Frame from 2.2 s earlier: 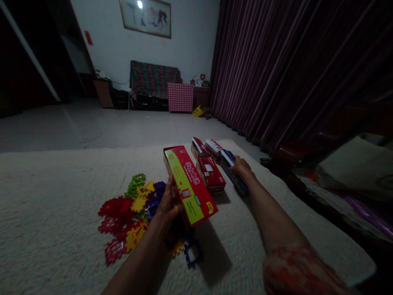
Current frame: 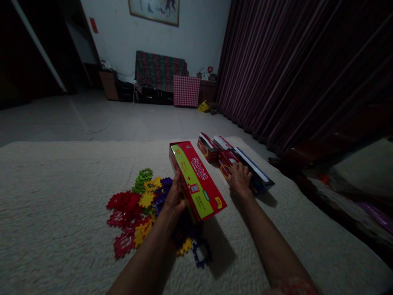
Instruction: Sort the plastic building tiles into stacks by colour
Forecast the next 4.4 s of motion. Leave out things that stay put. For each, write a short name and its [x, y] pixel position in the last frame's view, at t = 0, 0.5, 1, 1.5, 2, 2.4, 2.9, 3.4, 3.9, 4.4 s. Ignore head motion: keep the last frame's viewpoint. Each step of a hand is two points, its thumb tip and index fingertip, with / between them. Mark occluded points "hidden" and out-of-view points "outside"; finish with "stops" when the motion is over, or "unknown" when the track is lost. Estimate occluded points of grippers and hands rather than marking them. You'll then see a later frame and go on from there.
red and lime-green cardboard box: [196, 180] [195, 177] [180, 161] [181, 165] [176, 179] [170, 200] [175, 209] [180, 213] [177, 211] [173, 210]
left hand: [181, 171]/[193, 171] [180, 167]/[192, 167] [169, 150]/[180, 155] [171, 153]/[181, 157] [169, 172]/[171, 166] [159, 184]/[154, 176] [163, 189]/[154, 176] [160, 193]/[156, 180] [157, 187]/[153, 177] [150, 188]/[147, 179]
right hand: [230, 174]/[233, 164] [213, 166]/[208, 155] unknown

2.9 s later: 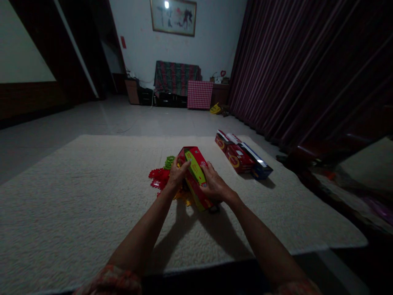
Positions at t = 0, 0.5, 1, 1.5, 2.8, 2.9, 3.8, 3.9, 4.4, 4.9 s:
red and lime-green cardboard box: [196, 175] [200, 177] [198, 175] [196, 175] [199, 169] [199, 169] [200, 168] [199, 167] [202, 167] [205, 161]
bunch of light blue plastic tiles: hidden [192, 172] [195, 170] [193, 170] [198, 170] [198, 170] [201, 167] [200, 167] [200, 169] [205, 165]
left hand: [190, 161]/[183, 155] [188, 163]/[183, 158] [186, 160]/[182, 156] [182, 161]/[178, 157] [179, 159]/[179, 154] [179, 159]/[179, 153] [184, 158]/[181, 149] [183, 155]/[179, 147] [179, 158]/[178, 154] [182, 154]/[184, 151]
right hand: [197, 186]/[200, 166] [206, 181]/[201, 165] [213, 175]/[206, 161] [216, 183]/[211, 165] [224, 176]/[214, 179] unknown

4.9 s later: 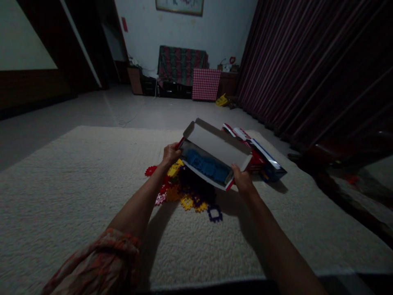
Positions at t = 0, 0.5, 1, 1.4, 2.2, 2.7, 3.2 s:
red and lime-green cardboard box: [208, 160] [202, 153] [200, 149] [200, 143] [206, 144] [215, 165] [218, 184]
bunch of light blue plastic tiles: [207, 166] [199, 164] [197, 166] [198, 168] [200, 175] [200, 175] hidden
left hand: [181, 151]/[184, 147] [179, 147]/[178, 147] [173, 142]/[172, 145] unknown

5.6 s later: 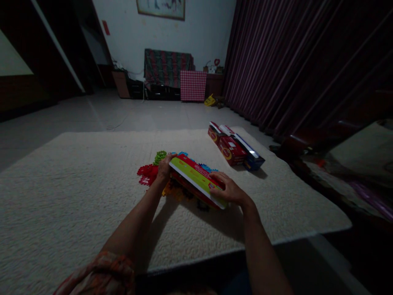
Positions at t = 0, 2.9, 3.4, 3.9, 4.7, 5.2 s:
red and lime-green cardboard box: [198, 179] hidden [269, 146] [255, 144] [258, 147] [258, 147]
pile of multicoloured plastic tiles: [166, 176] [166, 176] [166, 176] [166, 176] [177, 177] [166, 174]
bunch of light blue plastic tiles: [191, 171] [191, 171] [191, 171] [191, 171] [188, 167] [173, 162]
left hand: [171, 152]/[177, 155] [180, 152]/[180, 153] [180, 152]/[180, 153] [176, 152]/[176, 152] [153, 169]/[152, 165] [150, 166]/[152, 163]

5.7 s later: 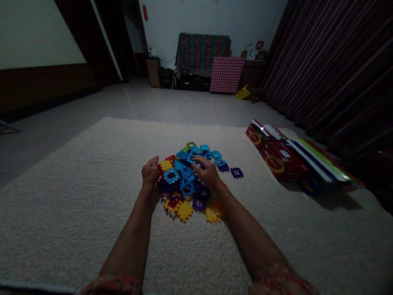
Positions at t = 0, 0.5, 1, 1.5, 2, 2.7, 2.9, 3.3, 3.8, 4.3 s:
pile of multicoloured plastic tiles: [187, 180] [185, 172] [162, 168] [128, 163] [115, 173] stops
bunch of light blue plastic tiles: [192, 166] [189, 163] [169, 158] [135, 155] [129, 155] stops
purple open-frame tile: [243, 229] [243, 229] [243, 229] [243, 229] [243, 229] [194, 205] [180, 199] [180, 198] [151, 181] hidden
purple window tile: [236, 173] [231, 169] [200, 166] [180, 165] stops
yellow square tile: hidden hidden hidden [221, 205] [221, 205] [167, 206] [163, 194] [164, 192] hidden hidden
left hand: [158, 156]/[161, 157] [209, 210]/[209, 198] [177, 194]/[179, 183] [130, 177]/[131, 167] [199, 199]/[202, 190] [197, 213]/[196, 201] [181, 207]/[180, 196] [183, 206]/[183, 195] [151, 188]/[152, 178] [184, 154]/[186, 147]
right hand: [194, 164]/[193, 159] [209, 154]/[213, 151] [178, 158]/[179, 153] [143, 159]/[140, 156] [220, 165]/[218, 165] [253, 188]/[249, 186] [250, 189]/[245, 186] [227, 189]/[223, 185] [203, 183]/[201, 182] [202, 166]/[198, 166]

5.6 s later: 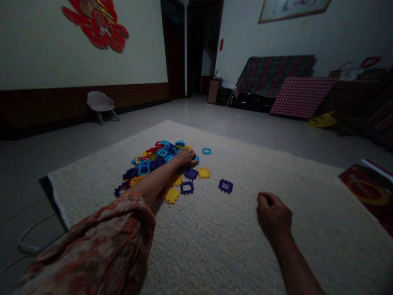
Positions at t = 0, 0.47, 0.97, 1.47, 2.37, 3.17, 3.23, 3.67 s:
purple window tile: [226, 186] [228, 187] [196, 161] hidden hidden hidden hidden hidden
light blue square tile: [196, 160] [188, 155] hidden hidden hidden hidden hidden hidden
light blue open-frame tile: [207, 151] [207, 151] [207, 151] [203, 157] [187, 154] stops
left hand: [197, 162]/[194, 158] [224, 182]/[227, 174] [196, 162]/[199, 160] [200, 158]/[202, 158] [179, 190]/[181, 186] [159, 164]/[162, 158] [157, 170]/[160, 163] [146, 180]/[150, 174]
right hand: [261, 197]/[258, 195] [261, 197]/[258, 195] [261, 197]/[257, 195] [261, 198]/[257, 195] [216, 198]/[214, 192] [216, 199]/[214, 195] stops

